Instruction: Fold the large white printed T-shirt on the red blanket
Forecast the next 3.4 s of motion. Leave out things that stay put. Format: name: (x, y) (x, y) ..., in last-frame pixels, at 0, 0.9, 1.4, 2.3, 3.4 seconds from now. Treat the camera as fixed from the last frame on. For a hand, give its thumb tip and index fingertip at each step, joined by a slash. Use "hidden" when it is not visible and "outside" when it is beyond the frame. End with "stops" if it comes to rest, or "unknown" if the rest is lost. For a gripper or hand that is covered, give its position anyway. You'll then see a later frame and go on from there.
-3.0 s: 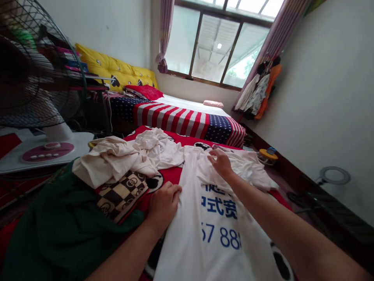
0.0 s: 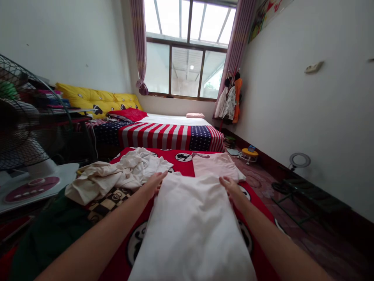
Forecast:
large white T-shirt with blue print: (192, 226) (194, 230) (196, 229) (195, 210) (205, 251)
left hand: (172, 172)/(170, 172) (187, 196)/(186, 185) (183, 203)/(183, 189) (154, 236)/(162, 230) (146, 243)/(146, 238)

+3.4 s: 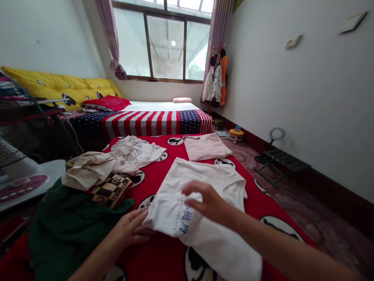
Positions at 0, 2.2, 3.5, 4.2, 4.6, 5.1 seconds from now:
large white T-shirt with blue print: (202, 207) (223, 120) (209, 145) (207, 145) (211, 147) (211, 147)
left hand: (152, 210)/(152, 209) (191, 118)/(187, 104) (193, 157)/(194, 155) (192, 156)/(194, 158) (191, 159)/(192, 157) (182, 193)/(190, 188)

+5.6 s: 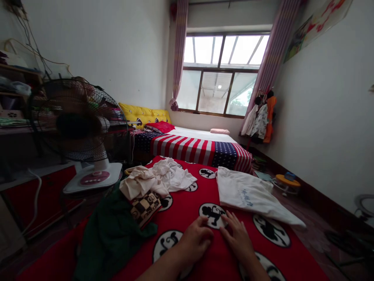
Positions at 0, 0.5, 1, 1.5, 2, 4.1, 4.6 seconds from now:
cream T-shirt with yellow and pink letters: (142, 182) (142, 182) (142, 182) (142, 182) (151, 189) (209, 235) (217, 234)
left hand: (207, 244)/(216, 240) (208, 244)/(216, 240) (196, 203)/(201, 198) (143, 180)/(144, 177) (142, 182)/(149, 184) (161, 181)/(161, 175) (165, 185)/(168, 182)
right hand: (222, 227)/(220, 217) (222, 228)/(220, 217) (223, 226)/(221, 218) (223, 226)/(220, 218) (223, 225)/(220, 219) (298, 215)/(296, 208) (303, 213)/(307, 201)

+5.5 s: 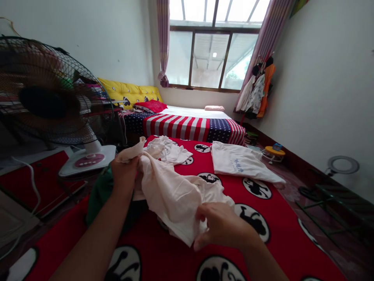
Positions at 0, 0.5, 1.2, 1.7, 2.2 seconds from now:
cream T-shirt with yellow and pink letters: (178, 199) (170, 187) (192, 224) (189, 227) (191, 221)
left hand: (142, 152)/(136, 150) (138, 151)/(132, 147) (160, 166)/(160, 156) (175, 192)/(177, 190) unknown
right hand: (196, 252)/(198, 223) (211, 190)/(208, 192) (231, 180)/(234, 176) (213, 196)/(213, 196) (235, 177)/(238, 179)

